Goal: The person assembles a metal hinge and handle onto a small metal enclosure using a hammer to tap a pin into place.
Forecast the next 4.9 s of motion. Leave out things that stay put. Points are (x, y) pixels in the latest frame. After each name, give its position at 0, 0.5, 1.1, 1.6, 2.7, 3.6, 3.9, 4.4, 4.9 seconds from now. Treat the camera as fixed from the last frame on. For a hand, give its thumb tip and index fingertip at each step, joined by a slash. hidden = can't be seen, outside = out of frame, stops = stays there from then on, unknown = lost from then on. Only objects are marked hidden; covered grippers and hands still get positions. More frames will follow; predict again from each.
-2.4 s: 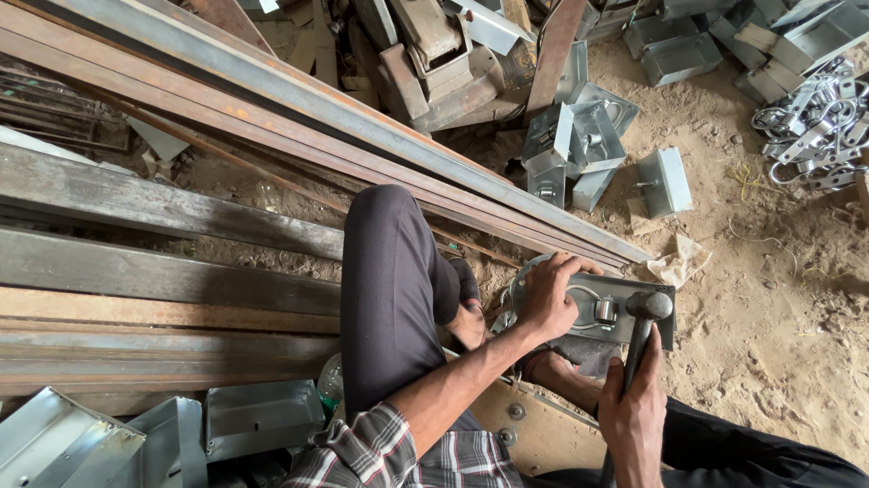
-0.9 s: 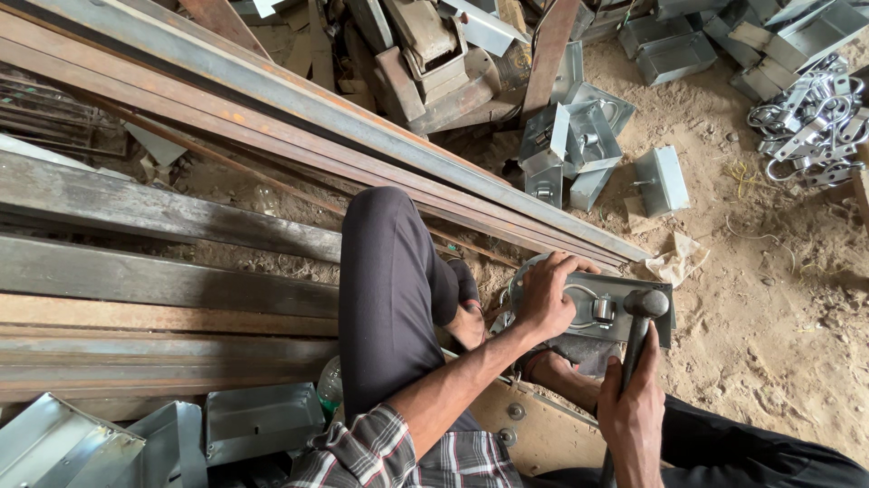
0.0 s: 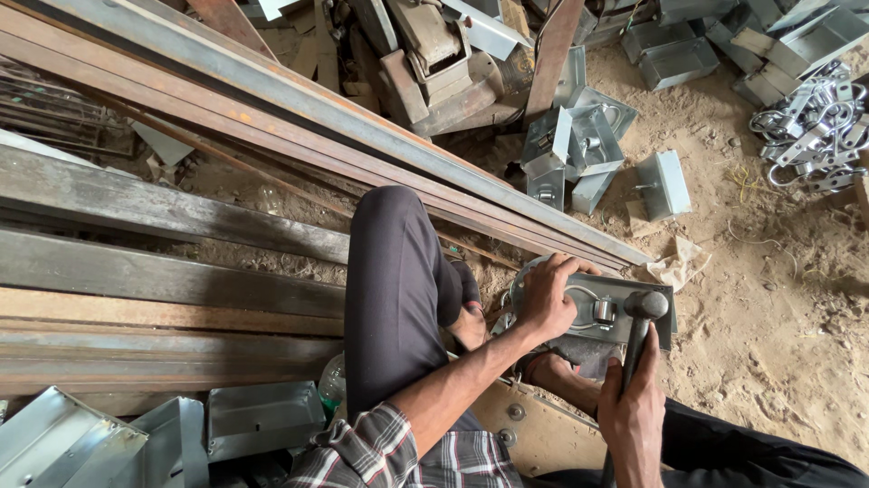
ball-peen hammer: (637, 339) (636, 340) (636, 339) (635, 339) (634, 336) (636, 331) (634, 320) (650, 329) (637, 337)
left hand: (564, 297)/(592, 274) (563, 298)/(593, 274) (562, 297)/(593, 274) (563, 298)/(593, 274) (564, 296)/(592, 274) (562, 290)/(592, 269) (558, 279)/(589, 261) (559, 280)/(587, 260) (556, 288)/(585, 269)
right hand: (615, 362)/(656, 326) (614, 361)/(655, 325) (615, 360)/(657, 326) (615, 360)/(655, 326) (612, 356)/(655, 322) (614, 347)/(654, 317) (615, 336)/(657, 303) (625, 344)/(645, 345) (617, 353)/(635, 349)

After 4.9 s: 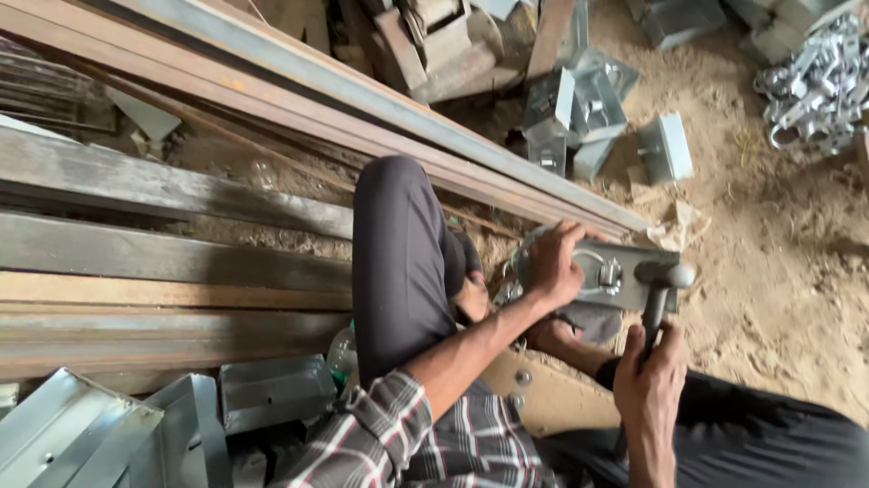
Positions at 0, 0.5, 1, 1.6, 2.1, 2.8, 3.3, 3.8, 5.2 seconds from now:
right hand: (634, 327)/(652, 323) (623, 330)/(643, 338) (631, 329)/(645, 333) (630, 331)/(641, 341) (629, 332)/(641, 341) (627, 332)/(640, 340) (628, 333)/(641, 343) (627, 333)/(641, 340) (628, 332)/(641, 336)

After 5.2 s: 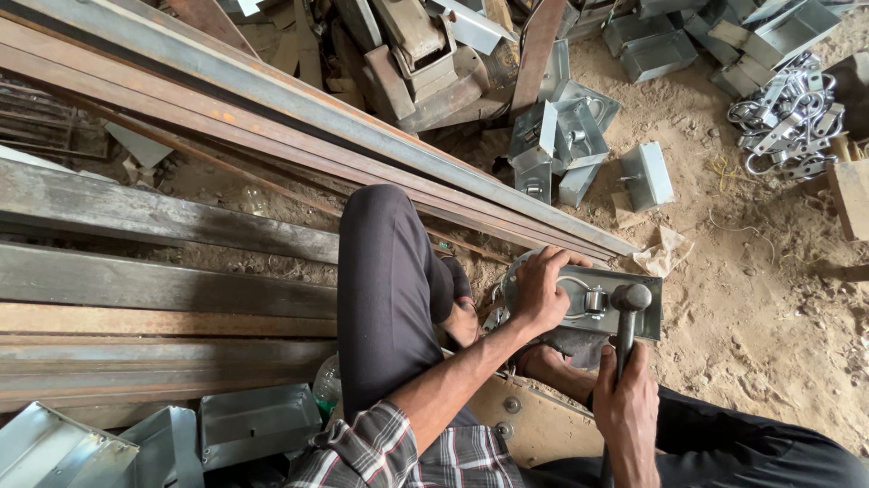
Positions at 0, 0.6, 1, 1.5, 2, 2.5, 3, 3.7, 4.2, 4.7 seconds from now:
ball-peen hammer: (625, 332) (623, 316) (643, 309) (640, 324) (639, 310) (636, 322) (646, 321) (621, 304) (617, 338) (621, 338)
left hand: (556, 289)/(584, 267) (552, 272)/(580, 254) (550, 267)/(580, 249) (553, 264)/(580, 246) (552, 263)/(579, 245) (553, 262)/(577, 244) (552, 265)/(576, 244) (551, 266)/(580, 247) (548, 285)/(575, 266) (550, 288)/(577, 268)
right hand: (607, 350)/(620, 354) (604, 335)/(612, 334) (622, 330)/(628, 331) (614, 343)/(616, 351) (614, 331)/(616, 337) (607, 332)/(609, 332) (618, 337)/(615, 342) (604, 317)/(605, 330) (603, 347)/(598, 364) (599, 345)/(586, 357)

